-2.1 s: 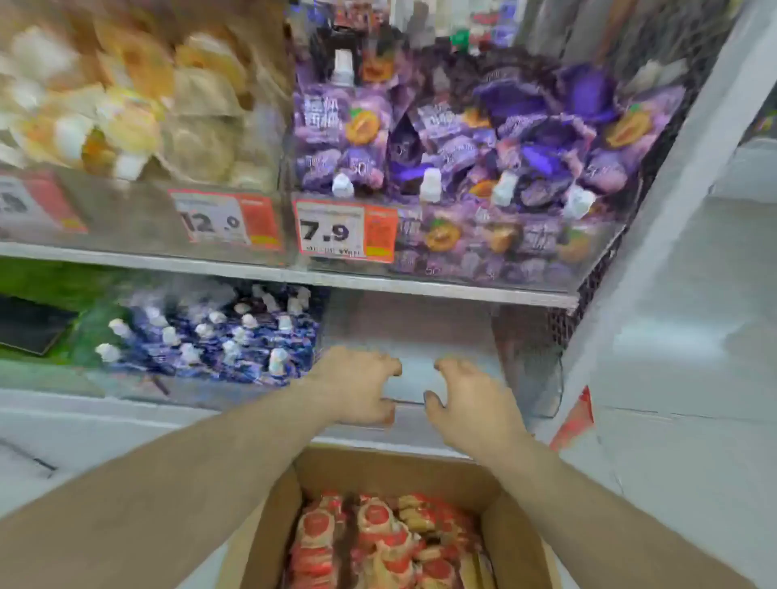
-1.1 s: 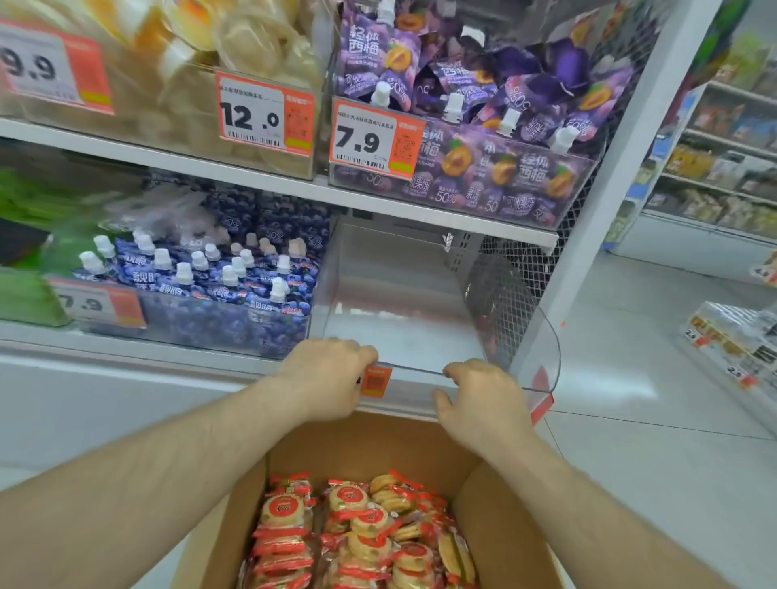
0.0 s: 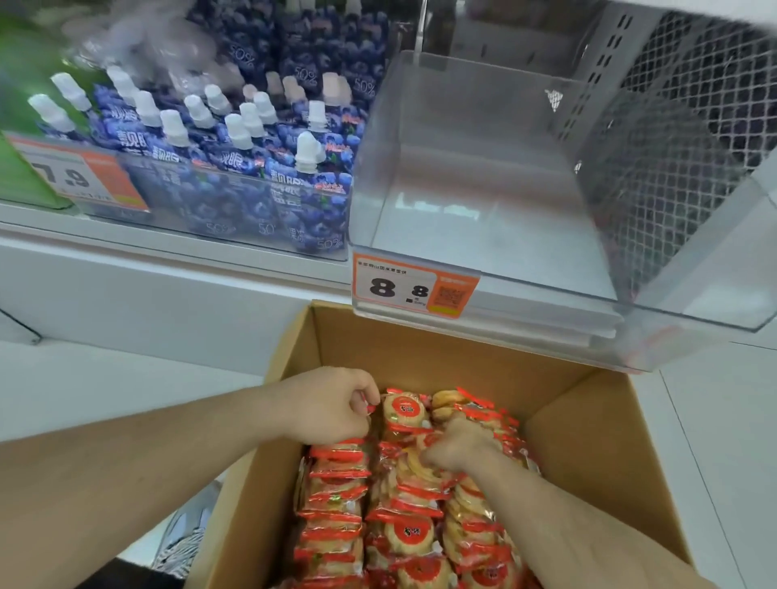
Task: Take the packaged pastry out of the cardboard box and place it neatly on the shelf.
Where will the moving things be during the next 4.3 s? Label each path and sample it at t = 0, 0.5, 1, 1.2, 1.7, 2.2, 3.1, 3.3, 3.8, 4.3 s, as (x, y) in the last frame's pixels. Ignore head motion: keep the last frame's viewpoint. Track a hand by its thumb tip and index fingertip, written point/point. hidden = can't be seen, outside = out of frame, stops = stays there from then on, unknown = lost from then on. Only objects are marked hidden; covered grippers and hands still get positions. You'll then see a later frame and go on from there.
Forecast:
red-trimmed round pastry packet: (354, 399) (368, 387) (357, 390) (376, 373) (427, 321) (498, 136) (427, 158) (427, 157) hidden hidden
red-trimmed round pastry packet: (425, 452) (425, 452) (429, 462) (453, 434) (447, 350) (509, 125) (427, 154) (425, 153) stops
left hand: (366, 420)/(383, 401) (368, 406)/(367, 365) (345, 421)/(375, 365) (354, 431)/(393, 349) (426, 389)/(448, 281) (394, 178)/(370, 87) (359, 186)/(375, 114) (370, 187)/(375, 114) (423, 324)/(429, 309) (389, 423)/(396, 410)
right hand: (421, 458)/(452, 432) (417, 385)/(417, 395) (406, 492)/(442, 444) (416, 475)/(465, 415) (450, 387)/(520, 337) (500, 144)/(519, 116) (424, 159)/(440, 157) (409, 156)/(435, 162) (474, 164)/(482, 172) (395, 450)/(421, 459)

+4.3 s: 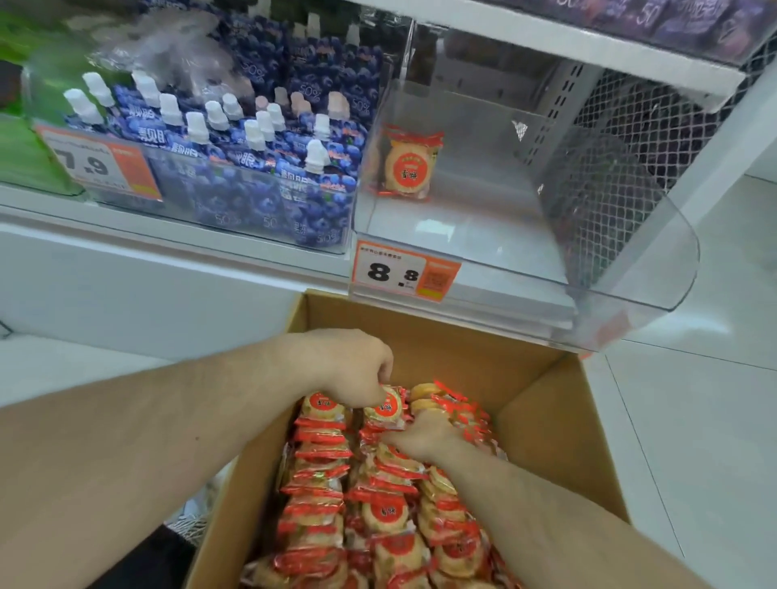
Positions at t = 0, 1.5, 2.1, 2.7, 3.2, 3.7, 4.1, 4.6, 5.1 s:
red-trimmed round pastry packet: (322, 404) (342, 378) (402, 354) (462, 193) (415, 178) (414, 180) (411, 183) hidden hidden
red-trimmed round pastry packet: (398, 454) (417, 450) (419, 367) (468, 182) (412, 176) (407, 179) stops
left hand: (379, 394)/(385, 385) (341, 369)/(352, 348) (394, 371)/(421, 322) (387, 205)/(367, 141) (367, 220)/(366, 167) (364, 218)/(368, 163) (368, 213)/(352, 158) (395, 345)/(411, 329) (363, 396)/(375, 375)
right hand: (379, 433)/(403, 441) (418, 444)/(420, 429) (419, 357)/(427, 327) (471, 193)/(479, 179) (404, 179)/(428, 177) (399, 179)/(428, 174) (398, 186)/(442, 175) (435, 215)/(434, 213) (365, 463)/(384, 472)

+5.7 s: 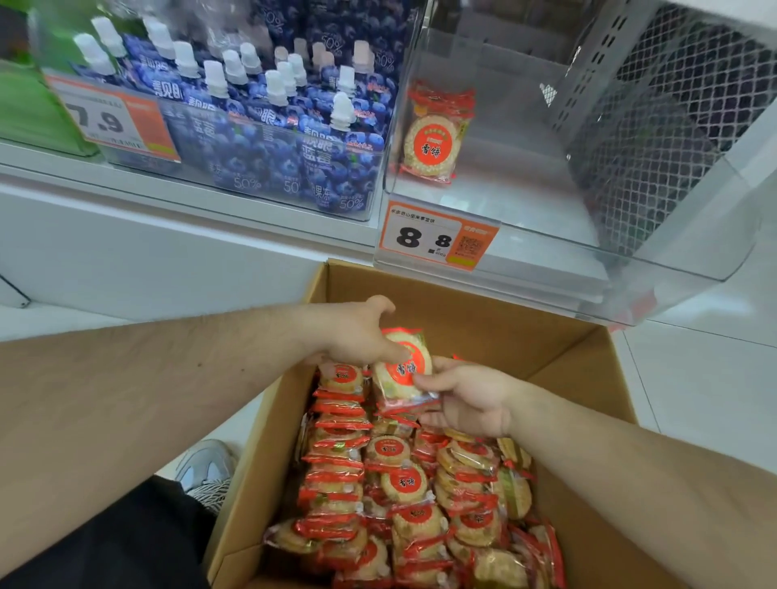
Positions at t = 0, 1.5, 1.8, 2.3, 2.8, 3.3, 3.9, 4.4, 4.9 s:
red-trimmed round pastry packet: (403, 367) (461, 345) (426, 320) (433, 289) (476, 141) (430, 159) stops
red-trimmed round pastry packet: (342, 375) (364, 313) (392, 314) (419, 283) (468, 139) (434, 156) (437, 153) hidden hidden
left hand: (408, 357)/(397, 308) (346, 317)/(392, 275) (383, 333)/(431, 269) (430, 286)/(474, 170) (402, 230)/(420, 159) (403, 244)/(425, 193) (403, 249)/(423, 187) (420, 321)/(440, 301) (396, 383)/(409, 362)
right hand: (405, 381)/(395, 372) (481, 357)/(471, 343) (446, 337)/(443, 323) (446, 295)/(442, 255) (480, 139)/(493, 134) (424, 180)/(440, 180) (423, 179)/(444, 174) (464, 181)/(463, 179) (487, 447)/(482, 434)

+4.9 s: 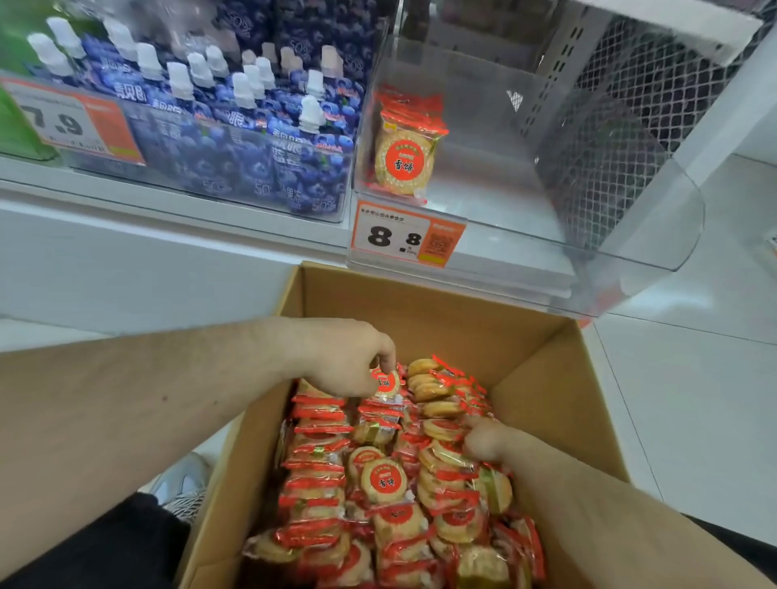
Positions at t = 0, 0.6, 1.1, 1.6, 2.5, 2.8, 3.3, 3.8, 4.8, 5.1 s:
red-trimmed round pastry packet: (385, 381) (418, 391) (368, 373) (360, 364) (402, 307) (416, 282) (416, 272) (442, 277) (406, 158) (400, 168)
red-trimmed round pastry packet: hidden hidden (453, 456) (448, 454) (501, 314) (478, 294) (468, 307) (463, 290) (417, 166) (399, 178)
left hand: (373, 383)/(386, 362) (382, 373)/(386, 329) (368, 361)/(387, 330) (368, 346)/(382, 326) (375, 330)/(390, 294) (425, 330)/(433, 285) (416, 330)/(437, 264) (466, 333)/(475, 278) (381, 229)/(395, 183) (378, 230)/(397, 191)
right hand: (467, 444)/(462, 431) (430, 381)/(447, 367) (451, 412)/(460, 420) (461, 463)/(467, 434) (495, 357)/(535, 287) (450, 339)/(489, 277) (491, 294)/(505, 287) (477, 291)/(480, 304) (414, 166)/(423, 162) (389, 202)/(409, 191)

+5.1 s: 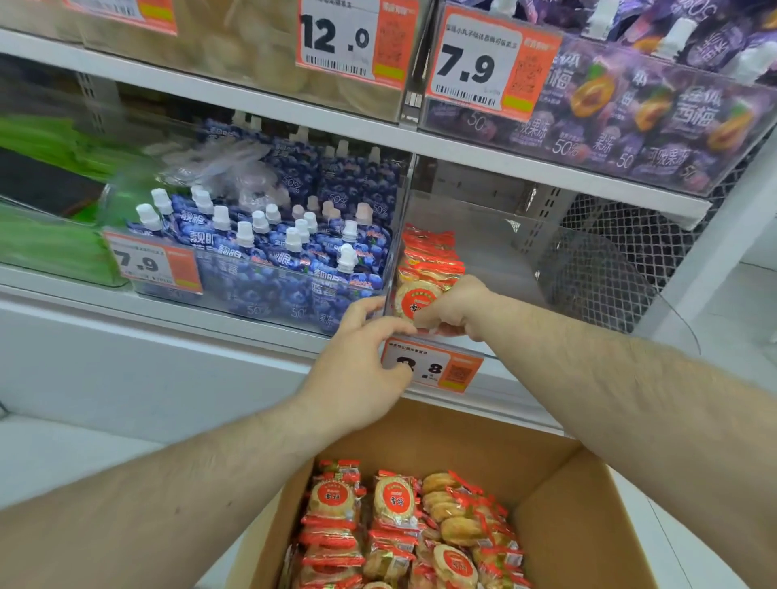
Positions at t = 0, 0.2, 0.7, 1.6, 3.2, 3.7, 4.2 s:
left hand: (404, 361)/(422, 327) (405, 361)/(422, 330) (410, 369)/(423, 318) (404, 362)/(415, 304) (430, 432)/(444, 418) (393, 512)/(406, 496) (393, 521)/(406, 502)
right hand: (410, 324)/(427, 312) (406, 312)/(426, 306) (402, 319)/(417, 309) (438, 343)/(430, 309) (470, 273)/(477, 247) (426, 531)/(436, 528) (452, 580)/(465, 556)

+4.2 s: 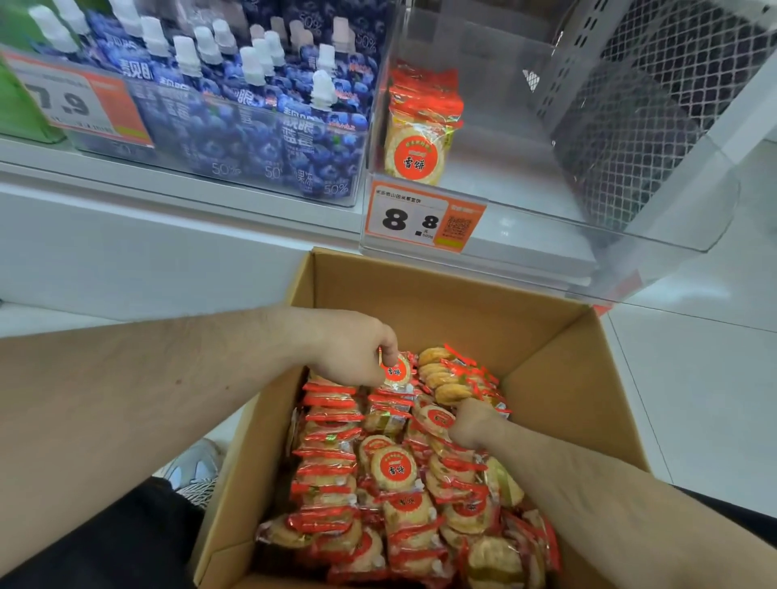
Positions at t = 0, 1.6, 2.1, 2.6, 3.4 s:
red-trimmed round pastry packet: (396, 369) (388, 335) (393, 304) (413, 274) (492, 116)
red-trimmed round pastry packet: (452, 468) (446, 458) (454, 308) (458, 276) (512, 109)
left hand: (385, 377)/(399, 363) (366, 360)/(424, 304) (385, 340)/(438, 262) (444, 315)/(458, 187) (398, 175)/(389, 40)
right hand: (443, 430)/(456, 413) (431, 476)/(440, 460) (412, 353)/(465, 296) (405, 340)/(479, 250) (520, 127)/(533, 82)

